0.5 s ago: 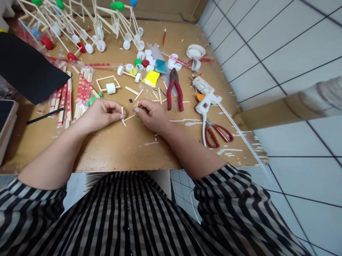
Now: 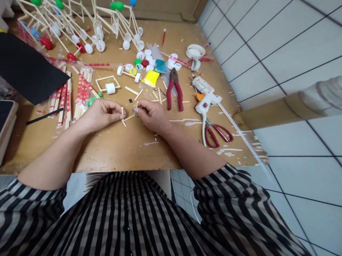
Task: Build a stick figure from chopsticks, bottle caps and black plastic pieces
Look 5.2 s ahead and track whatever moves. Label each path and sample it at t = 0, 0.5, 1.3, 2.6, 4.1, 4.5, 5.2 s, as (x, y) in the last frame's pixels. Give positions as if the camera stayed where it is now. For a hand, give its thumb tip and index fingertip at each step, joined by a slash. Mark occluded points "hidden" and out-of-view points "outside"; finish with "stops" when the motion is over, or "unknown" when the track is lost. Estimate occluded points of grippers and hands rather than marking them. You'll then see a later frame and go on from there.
left hand: (125, 116)/(123, 117) (126, 116)/(123, 117) (127, 117)/(123, 117) (129, 117)/(124, 116) stops

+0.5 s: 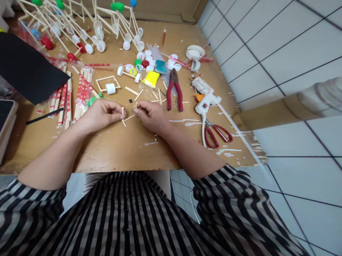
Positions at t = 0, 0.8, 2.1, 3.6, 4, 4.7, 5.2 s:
left hand: (126, 116)/(123, 117) (127, 117)/(123, 117) (129, 117)/(124, 116) (130, 117)/(126, 115) (132, 117)/(126, 116) stops

